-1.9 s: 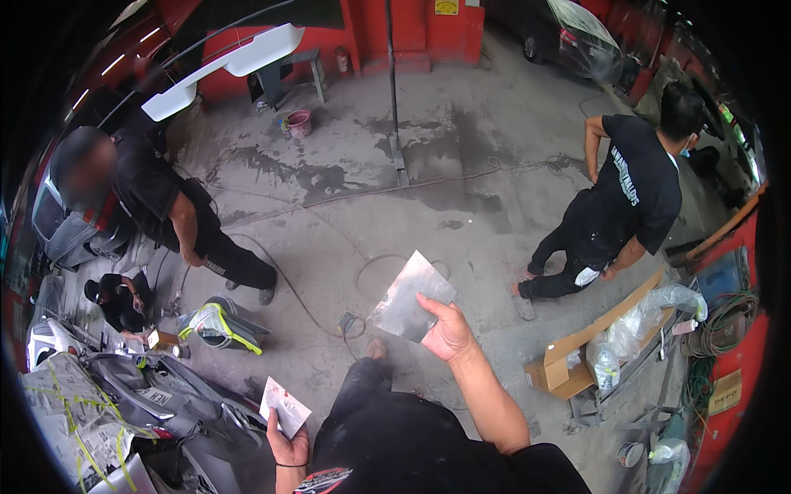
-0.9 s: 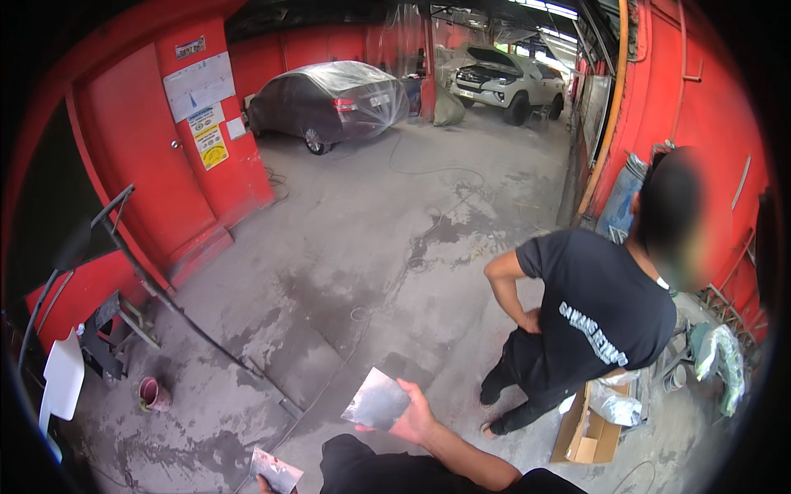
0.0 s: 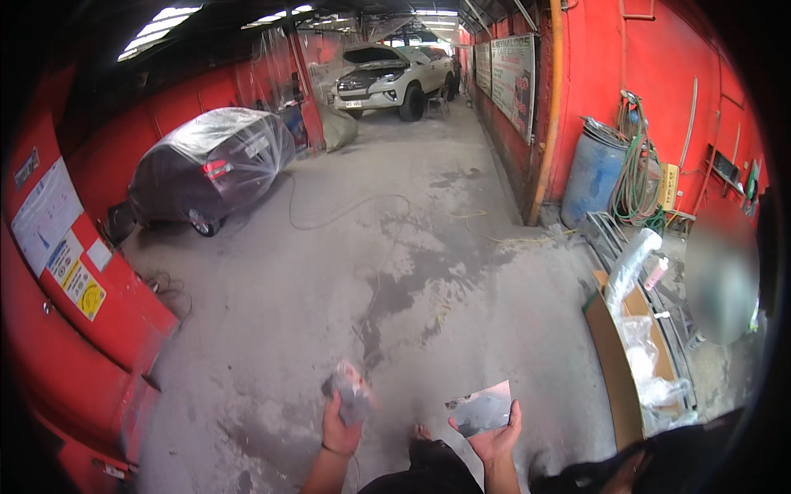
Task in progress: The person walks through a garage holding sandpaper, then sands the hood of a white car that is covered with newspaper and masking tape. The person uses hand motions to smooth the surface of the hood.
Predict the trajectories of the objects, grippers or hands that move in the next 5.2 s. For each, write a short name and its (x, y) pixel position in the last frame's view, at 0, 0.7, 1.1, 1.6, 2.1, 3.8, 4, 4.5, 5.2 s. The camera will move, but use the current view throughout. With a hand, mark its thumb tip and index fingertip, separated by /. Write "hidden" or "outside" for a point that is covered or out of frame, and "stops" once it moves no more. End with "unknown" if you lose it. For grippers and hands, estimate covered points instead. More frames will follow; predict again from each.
metal putty spreader with pink filler: (350, 393) (322, 260) (417, 158) (416, 135) (419, 125) (388, 106) (386, 107) (394, 98) (402, 93)
dark metal putty spreader: (482, 409) (458, 199) (449, 156) (426, 128) (426, 128) (397, 105) (397, 103) (396, 96) (409, 91)
left hand: (334, 388)/(344, 377) (316, 256)/(322, 254) (412, 153)/(415, 156) (413, 132)/(414, 134) (416, 123)/(416, 125) (387, 105)/(387, 106) (386, 105)/(385, 107) (393, 97)/(392, 99) (401, 92)/(402, 94)
right hand: (521, 398)/(491, 386) (480, 189)/(464, 186) (443, 161)/(445, 156) (423, 132)/(421, 128) (424, 130)/(422, 128) (397, 105)/(394, 105) (397, 104)/(394, 104) (395, 96)/(394, 96) (408, 92)/(406, 91)

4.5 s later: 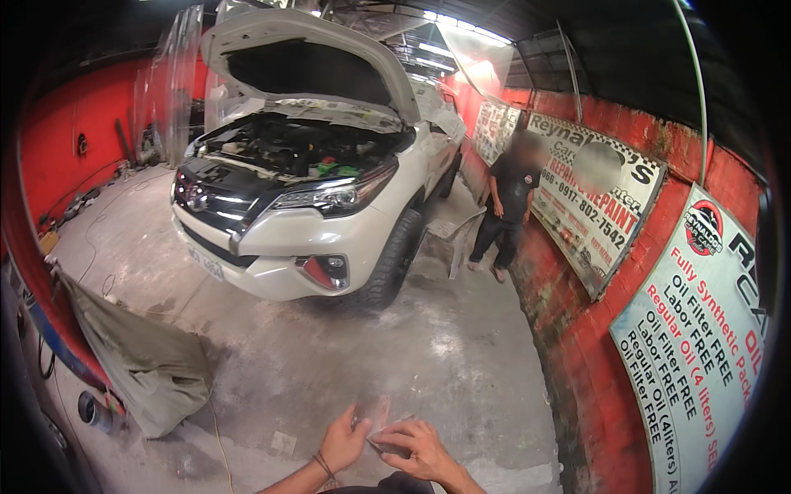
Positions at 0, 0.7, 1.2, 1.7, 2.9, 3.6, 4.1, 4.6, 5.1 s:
metal putty spreader with pink filler: (370, 417) (410, 300) (454, 237) (495, 217) (496, 180) (482, 165) (466, 163) (460, 169) hidden
dark metal putty spreader: (391, 446) (446, 306) (466, 245) (506, 214) (527, 201) (489, 175) (469, 168) hidden hidden
newspaper sheet with yellow tape: hidden (440, 119) (440, 119) (440, 119) (440, 119) (440, 119) (438, 114) (452, 102) (443, 109)
left hand: (367, 421)/(359, 406) (409, 294)/(409, 295) (454, 235)/(450, 234) (494, 213)/(494, 214) (494, 178)/(493, 178) (478, 162)/(475, 162) (434, 103)/(431, 99) (441, 90)/(443, 86) (456, 140)/(456, 140)
right hand: (386, 458)/(379, 441) (443, 314)/(436, 301) (461, 248)/(459, 240) (501, 216)/(503, 209) (530, 198)/(527, 201) (487, 170)/(486, 173) (474, 167)/(472, 169) (466, 171)/(467, 174) (458, 185)/(458, 189)

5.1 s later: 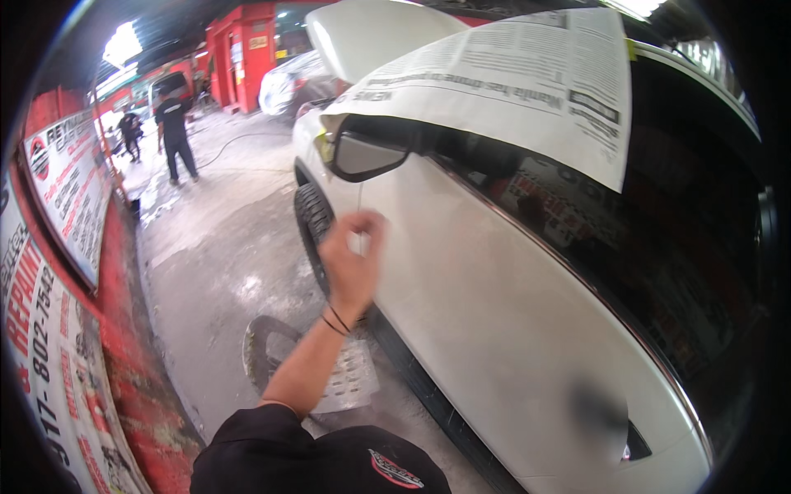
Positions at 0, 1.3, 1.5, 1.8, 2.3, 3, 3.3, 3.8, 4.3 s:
metal putty spreader with pink filler: hidden hidden hidden hidden outside outside outside outside (469, 493)
newspaper sheet with yellow tape: (507, 89) (482, 104) (458, 100) (467, 126) stops
white car front door: (494, 303) (494, 303) (494, 303) (494, 303) (494, 303) (495, 361) (434, 395) (268, 340) (226, 340)
left hand: (382, 223)/(377, 219) (308, 130)/(319, 132) (260, 120)/(280, 120) (306, 274)/(314, 281) (598, 470)/(612, 441) outside/(555, 470) outside outside/(174, 483) (117, 438)/(120, 428)

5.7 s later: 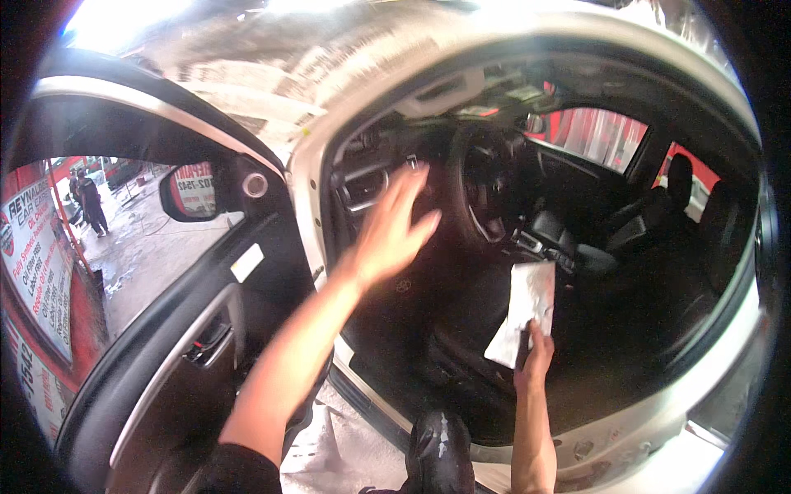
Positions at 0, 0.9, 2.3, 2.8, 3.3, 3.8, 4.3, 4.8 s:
metal putty spreader with pink filler: (533, 294) hidden hidden hidden outside outside (418, 4) (374, 56)
dark metal putty spreader: (507, 345) hidden hidden hidden outside outside (396, 3) outside
newspaper sheet with yellow tape: (235, 68) (235, 68) (235, 68) (244, 121) (381, 236) (353, 93) stops
left hand: (431, 217)/(422, 176) (366, 308)/(356, 310) (287, 180)/(285, 184) (279, 190)/(278, 195) (239, 249)/(240, 256) (249, 77)/(256, 90) (393, 3)/(409, 8) (365, 54)/(374, 59)
right hand: (535, 321)/(527, 323) (566, 240)/(567, 233) (667, 318)/(666, 351) unknown

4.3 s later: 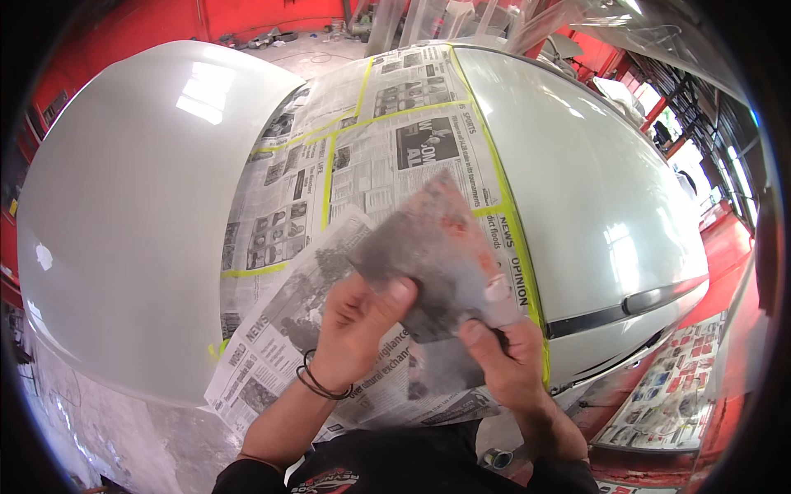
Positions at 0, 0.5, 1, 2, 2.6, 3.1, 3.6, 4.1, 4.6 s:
metal putty spreader with pink filler: (429, 247) (305, 280) (325, 292) (363, 256) (321, 226) (323, 301) (319, 335) (309, 310) (346, 312)
dark metal putty spreader: (457, 352) (635, 276) (656, 233) (425, 235) (372, 276) (342, 342) (359, 362) (370, 325) (384, 332)
left hand: (397, 290)/(403, 251) (290, 285)/(294, 268) (313, 295)/(322, 283) (351, 255)/(347, 236) (312, 230)/(299, 207) (313, 313)/(339, 302) (314, 344)/(324, 327) (310, 322)/(309, 304) (339, 312)/(343, 294)
right hand: (463, 335)/(457, 311) (636, 287)/(669, 247) (669, 251)/(659, 217) (428, 250)/(408, 221) (376, 298)/(356, 277) (350, 383)/(323, 355) (371, 404)/(335, 379) (379, 363)/(349, 345) (404, 374)/(364, 351)

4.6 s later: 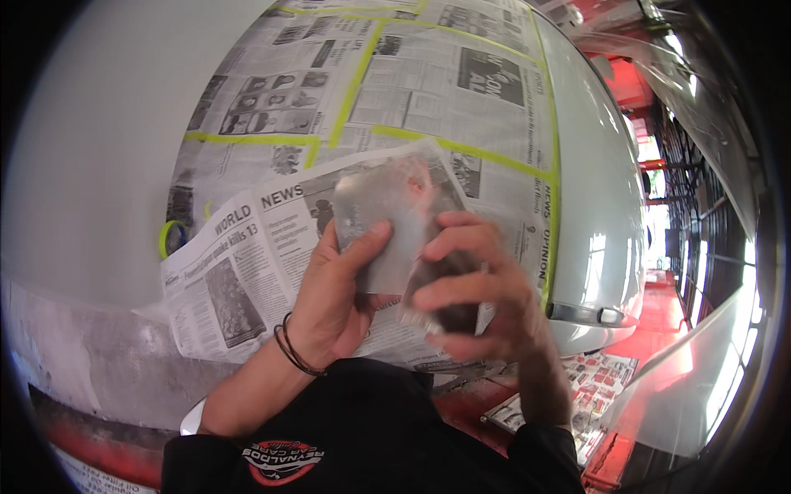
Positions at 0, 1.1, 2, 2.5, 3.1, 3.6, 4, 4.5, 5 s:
metal putty spreader with pink filler: (383, 226) (377, 230) (365, 209) (383, 236) (393, 150) (434, 213) (316, 109) (356, 226) (239, 160)
dark metal putty spreader: (447, 272) (485, 236) (452, 304) (510, 210) (483, 279) (569, 218) (480, 247) (534, 221) (437, 268)
left hand: (382, 225)/(379, 200) (380, 228)/(368, 192) (359, 207)/(352, 179) (381, 253)/(371, 206) (388, 159)/(386, 135) (432, 230)/(431, 193) (337, 148)/(311, 98) (345, 242)/(330, 189) (241, 189)/(225, 145)
right hand: (448, 328)/(426, 294) (476, 284)/(458, 263) (440, 361)/(424, 341) (476, 266)/(473, 238) (458, 330)/(467, 310) (530, 268)/(540, 237) (440, 317)/(436, 291) (488, 283)/(492, 255) (407, 345)/(394, 327)

